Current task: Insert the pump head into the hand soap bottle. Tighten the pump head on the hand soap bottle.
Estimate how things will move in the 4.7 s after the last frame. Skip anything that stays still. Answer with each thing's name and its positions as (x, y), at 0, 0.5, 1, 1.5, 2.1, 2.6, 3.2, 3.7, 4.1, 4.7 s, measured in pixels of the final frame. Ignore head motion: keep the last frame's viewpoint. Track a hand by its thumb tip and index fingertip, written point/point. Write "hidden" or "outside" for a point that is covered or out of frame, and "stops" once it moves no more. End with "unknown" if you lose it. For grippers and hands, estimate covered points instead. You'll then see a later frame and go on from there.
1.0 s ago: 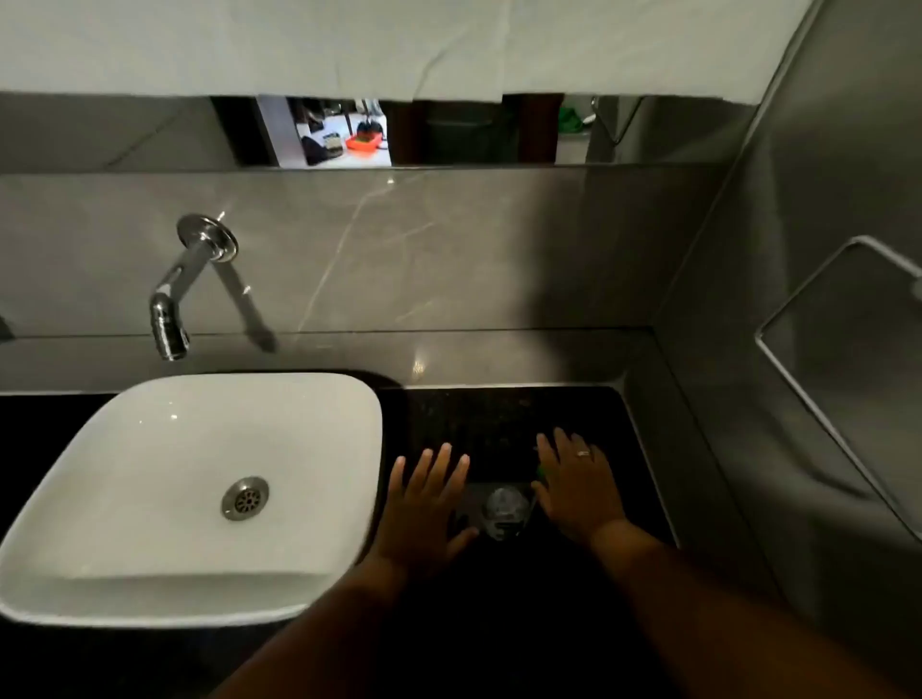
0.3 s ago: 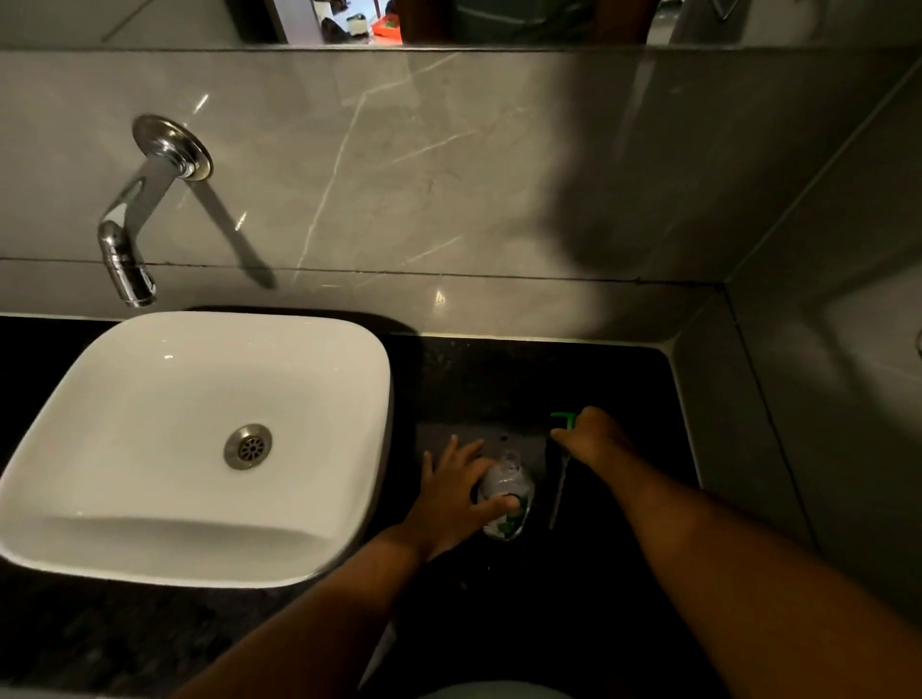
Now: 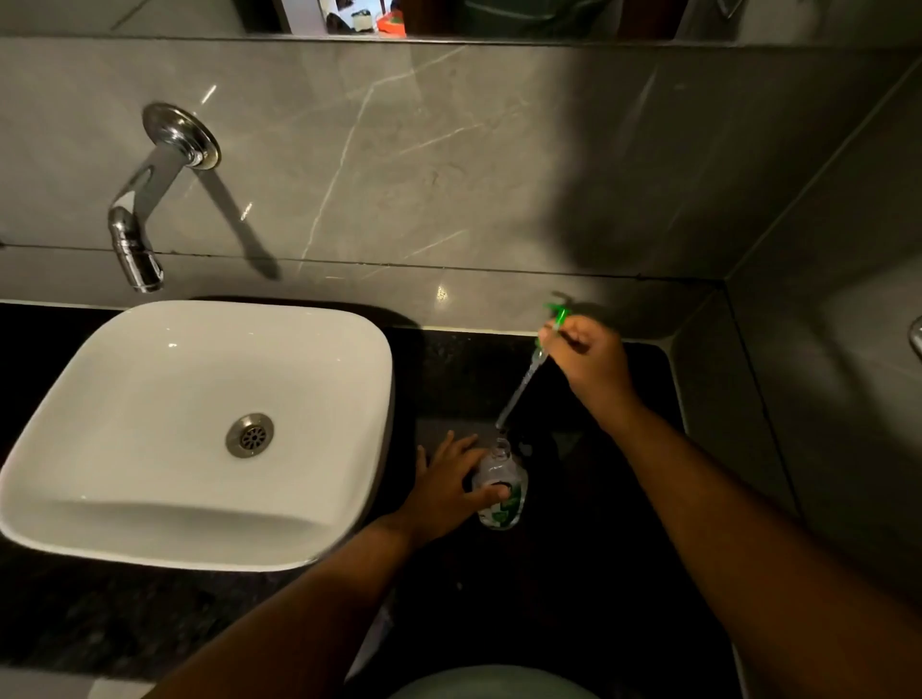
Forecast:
green pump head with tube: (552, 329) (525, 386) (513, 453) (507, 457) (506, 465) (501, 458) (497, 468) (505, 458) (509, 464) (505, 453)
left hand: (506, 487)/(491, 447) (510, 498)/(494, 451) (512, 502)/(502, 456) (507, 505)/(492, 455) (510, 510)/(496, 457) (508, 507)/(495, 455) (500, 509)/(493, 448) (510, 509)/(494, 463) stops
right hand: (542, 333)/(548, 345) (514, 398)/(527, 397) (490, 478)/(520, 459) (490, 487)/(525, 419) (484, 488)/(504, 430) (493, 479)/(503, 438) (500, 484)/(479, 460) (487, 480)/(504, 455) (509, 484)/(498, 433) (494, 474)/(493, 432)

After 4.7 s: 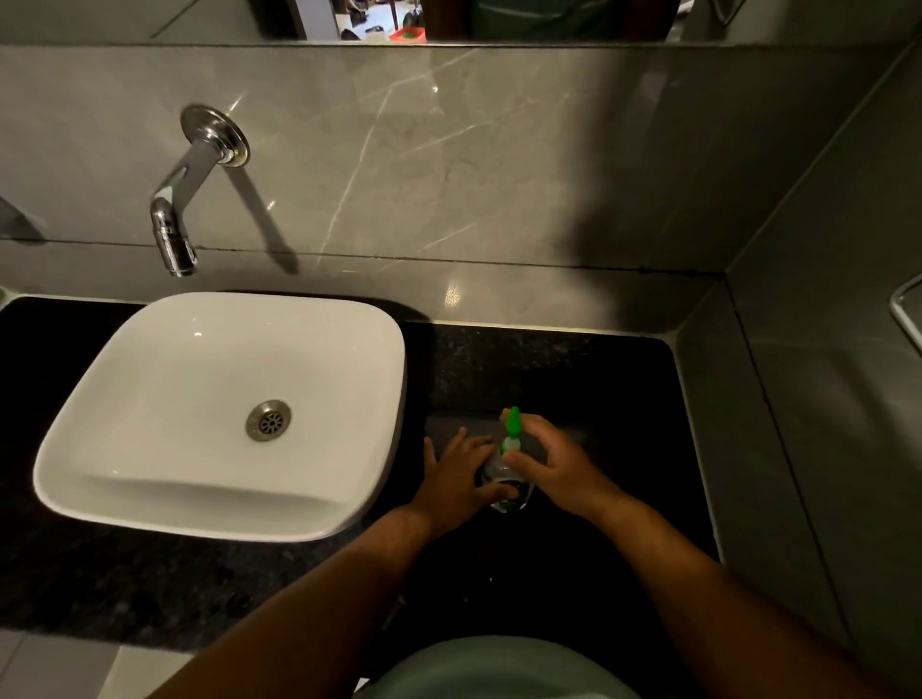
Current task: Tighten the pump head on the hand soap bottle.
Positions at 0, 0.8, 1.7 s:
clear hand soap bottle: (507, 478) (510, 481) (519, 459)
green pump head with tube: (513, 435) (514, 447) (534, 441)
left hand: (518, 488)/(502, 440) (513, 492)/(505, 434) (529, 478)/(518, 432)
right hand: (502, 454)/(501, 415) (505, 469)/(491, 438) (538, 463)/(561, 394)

